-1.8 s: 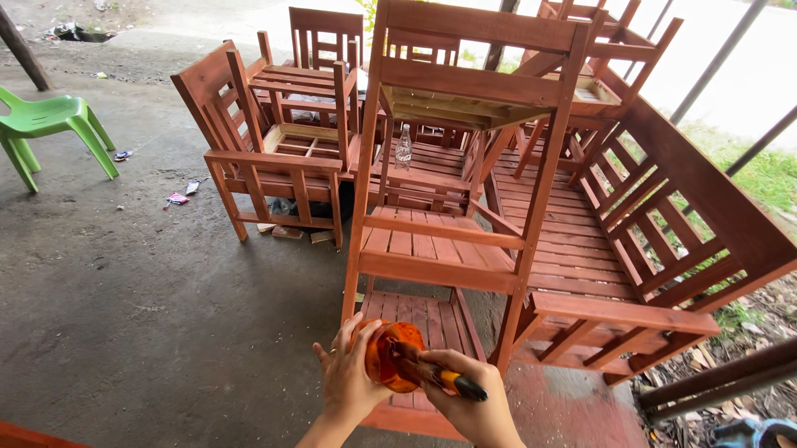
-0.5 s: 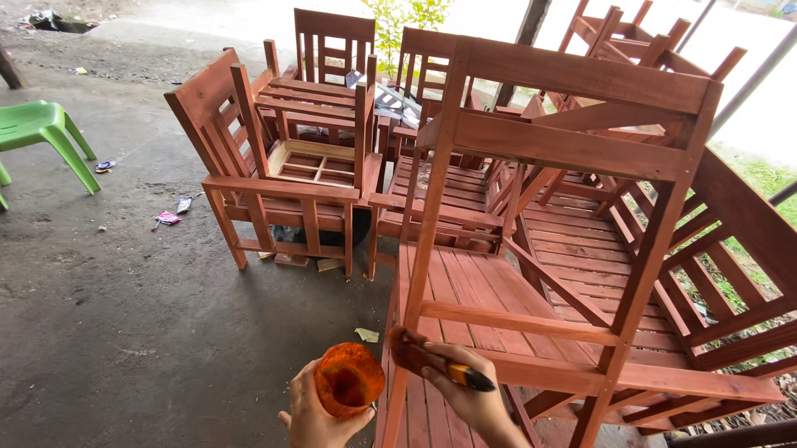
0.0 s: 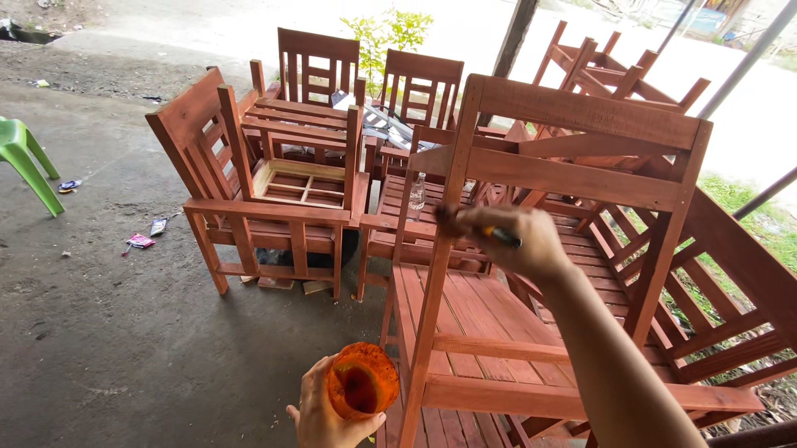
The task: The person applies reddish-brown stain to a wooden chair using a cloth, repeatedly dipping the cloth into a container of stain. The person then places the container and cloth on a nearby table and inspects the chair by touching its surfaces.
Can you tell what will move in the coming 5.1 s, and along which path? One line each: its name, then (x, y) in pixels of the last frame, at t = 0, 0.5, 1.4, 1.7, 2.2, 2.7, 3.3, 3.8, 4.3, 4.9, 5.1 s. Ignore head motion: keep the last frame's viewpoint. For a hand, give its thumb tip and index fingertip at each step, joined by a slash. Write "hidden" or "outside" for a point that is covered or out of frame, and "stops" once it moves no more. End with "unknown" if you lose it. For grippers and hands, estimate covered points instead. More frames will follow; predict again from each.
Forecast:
orange plastic stain cup: (361, 382) (361, 370) (357, 372) (336, 371) (335, 405) (353, 399) (364, 408) (372, 396) (414, 408) (460, 430) (455, 433)
stained cloth on a yellow-and-black handled tool: (467, 224) (443, 308) (444, 219) (422, 333) outside (449, 426) outside (430, 438) (585, 425) (592, 435) (561, 434)
left hand: (378, 417)/(334, 354) (378, 403)/(335, 343) (377, 408)/(331, 345) (361, 400)/(311, 348) (361, 436)/(310, 382) (379, 430)/(328, 374) (388, 442)/(344, 376) (394, 432)/(350, 373) (439, 444)/(392, 383) outside/(440, 400) outside/(432, 400)
right hand: (470, 228)/(463, 224) (444, 337)/(434, 324) (457, 237)/(436, 229) (429, 356)/(411, 349) outside (444, 438)/(447, 418) (616, 440)/(627, 436) (421, 447)/(429, 428) (584, 434)/(593, 417) outside/(593, 432) outside/(556, 441)

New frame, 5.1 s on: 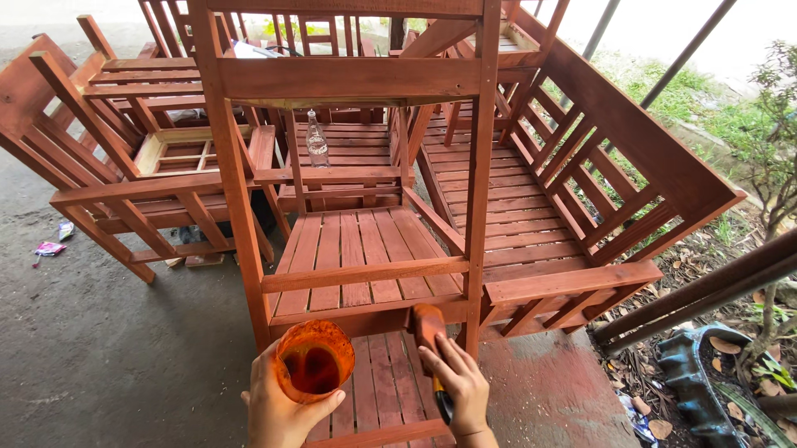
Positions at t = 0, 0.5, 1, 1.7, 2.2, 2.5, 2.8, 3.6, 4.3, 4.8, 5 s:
orange plastic stain cup: (313, 362) (308, 356) (302, 359) (287, 360) (300, 357) (319, 358) (323, 364) (309, 356) (284, 369) (291, 371) (292, 372)
stained cloth on a yellow-and-black handled tool: (431, 339) (408, 338) (400, 345) (373, 357) (511, 337) (421, 350) (374, 377) (405, 347) (387, 335) (449, 329) (479, 326)
left hand: (341, 391)/(286, 336) (337, 385)/(282, 324) (328, 389)/(277, 334) (313, 389)/(261, 337) (328, 385)/(269, 329) (335, 393)/(290, 324) (342, 395)/(301, 321) (330, 388)/(273, 329) (307, 401)/(243, 346) (312, 403)/(254, 344) (315, 404)/(253, 347)
right hand: (440, 366)/(424, 346) (429, 365)/(415, 344) (406, 380)/(398, 348) (370, 373)/(370, 354) (506, 337)/(515, 321) (432, 371)/(436, 335) (378, 399)/(372, 366) (412, 361)/(414, 327) (384, 347)/(392, 327) (446, 343)/(456, 325) (476, 337)/(485, 323)

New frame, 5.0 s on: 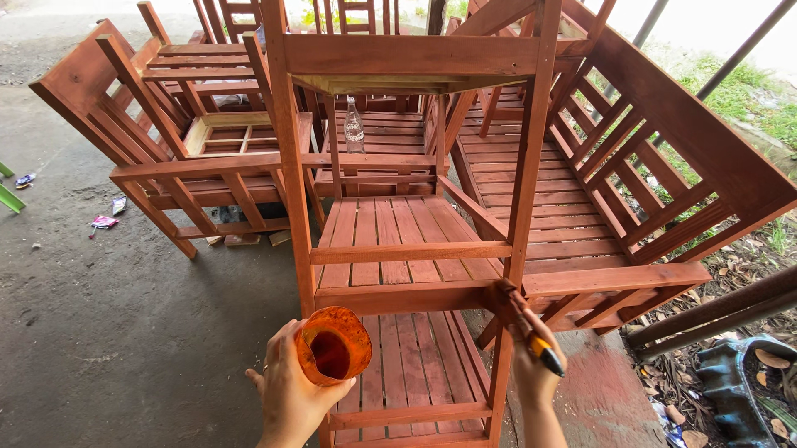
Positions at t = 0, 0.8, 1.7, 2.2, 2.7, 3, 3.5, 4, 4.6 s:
orange plastic stain cup: (333, 347) (316, 349) (323, 340) (352, 346) (364, 353) (364, 356) (358, 356) (360, 356) (280, 357)
stained cloth on a yellow-and-black handled tool: (517, 317) (435, 320) (507, 315) (516, 315) (503, 389) (528, 344) (510, 397) (490, 346) (343, 325)
left hand: (353, 379)/(297, 320) (339, 378)/(278, 327) (346, 371)/(288, 318) (375, 376)/(317, 321) (382, 385)/(335, 325) (384, 389)/(335, 329) (381, 389)/(327, 326) (379, 391)/(332, 323) (305, 387)/(247, 327)
right hand: (513, 328)/(523, 314) (436, 331)/(439, 313) (505, 322)/(509, 306) (520, 338)/(516, 316) (507, 413)/(501, 387) (529, 370)/(528, 348) (506, 403)/(511, 382) (498, 355)/(508, 335) (373, 325)/(369, 303)

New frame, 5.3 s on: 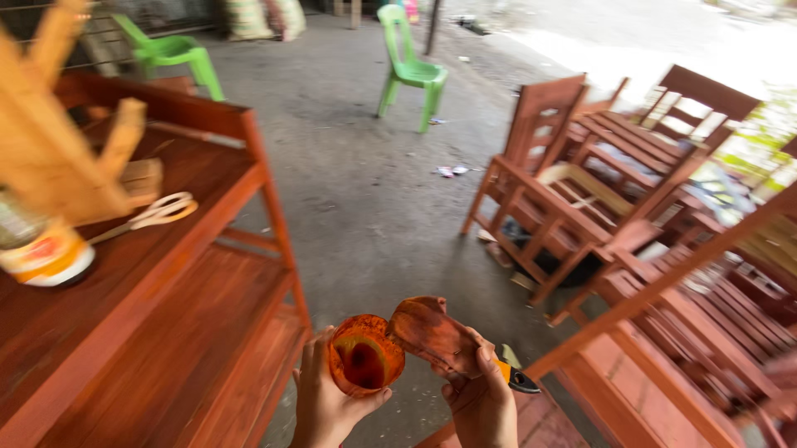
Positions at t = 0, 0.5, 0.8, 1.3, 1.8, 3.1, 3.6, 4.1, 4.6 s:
orange plastic stain cup: (365, 356) (210, 365) (73, 337) (14, 298) outside outside outside hidden hidden
stained cloth on a yellow-and-black handled tool: (442, 339) (331, 308) (245, 278) (159, 222) (91, 199) (50, 252) (33, 271) hidden hidden
left hand: (389, 391)/(334, 329) (258, 386)/(177, 347) (146, 356)/(34, 333) (96, 308)/outside (61, 311)/outside (39, 367)/outside (204, 336)/(239, 309) (363, 314)/(381, 317) (503, 318)/(521, 309)
right hand: (485, 351)/(466, 331) (364, 306)/(346, 295) (267, 280)/(253, 263) (165, 219)/(153, 214) (57, 212)/(91, 194) (33, 271)/(66, 259) (233, 305)/(219, 306) (356, 334)/(367, 311) (474, 320)/(463, 313)

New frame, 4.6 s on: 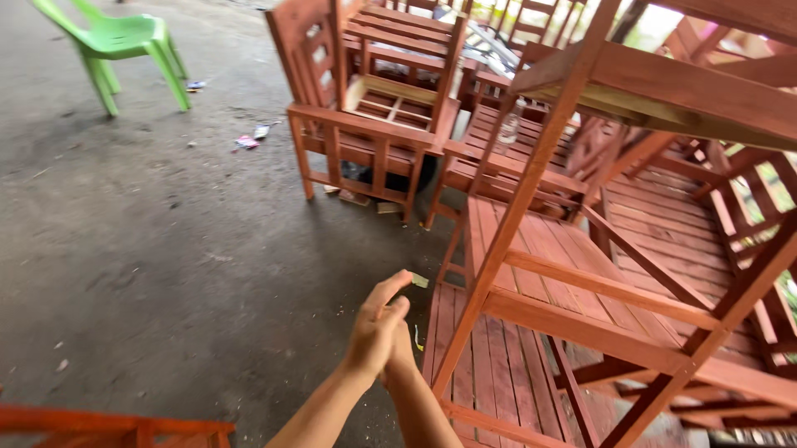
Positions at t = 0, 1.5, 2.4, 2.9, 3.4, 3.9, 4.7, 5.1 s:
three-tier slatted wooden shelf: (579, 280) (579, 280) (573, 235) (565, 251) (569, 281) (541, 369) (514, 433) (516, 430)
left hand: (404, 296)/(410, 270) (472, 186)/(482, 200) (524, 185)/(557, 141) (529, 179)/(552, 148) (504, 232)/(561, 199) (513, 295)/(546, 301) (481, 371)/(506, 393) (483, 366)/(513, 394)
right hand: (375, 304)/(360, 303) (472, 196)/(489, 206) (540, 148)/(553, 169) (537, 154)/(543, 173) (532, 206)/(550, 263) (507, 383)/(524, 432) outside outside

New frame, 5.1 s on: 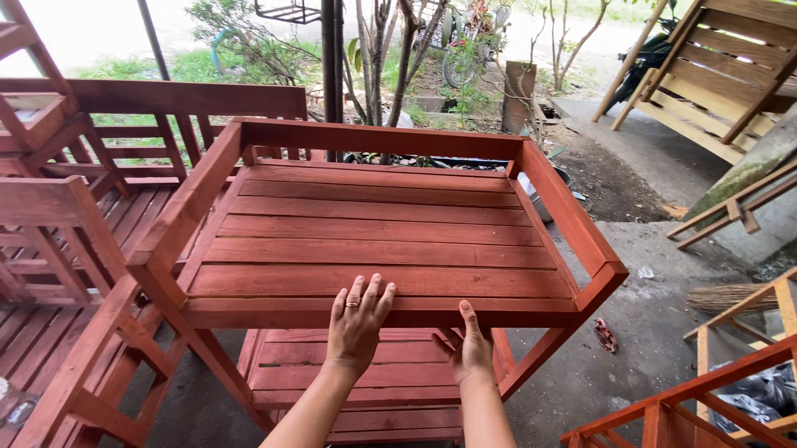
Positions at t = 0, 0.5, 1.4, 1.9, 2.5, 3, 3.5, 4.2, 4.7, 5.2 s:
three-tier slatted wooden shelf: (380, 305) (388, 314) (388, 314) (388, 314) (388, 314) (388, 314) (388, 314) (388, 314) (388, 314) (410, 315)
left hand: (370, 314)/(389, 284) (308, 380)/(311, 322) outside outside outside outside outside outside/(164, 442) (226, 343)/(193, 325) (209, 316)/(234, 315)
right hand: (466, 304)/(460, 307) (415, 371)/(417, 369) outside outside outside outside outside outside (381, 331)/(382, 324) (392, 312)/(383, 309)

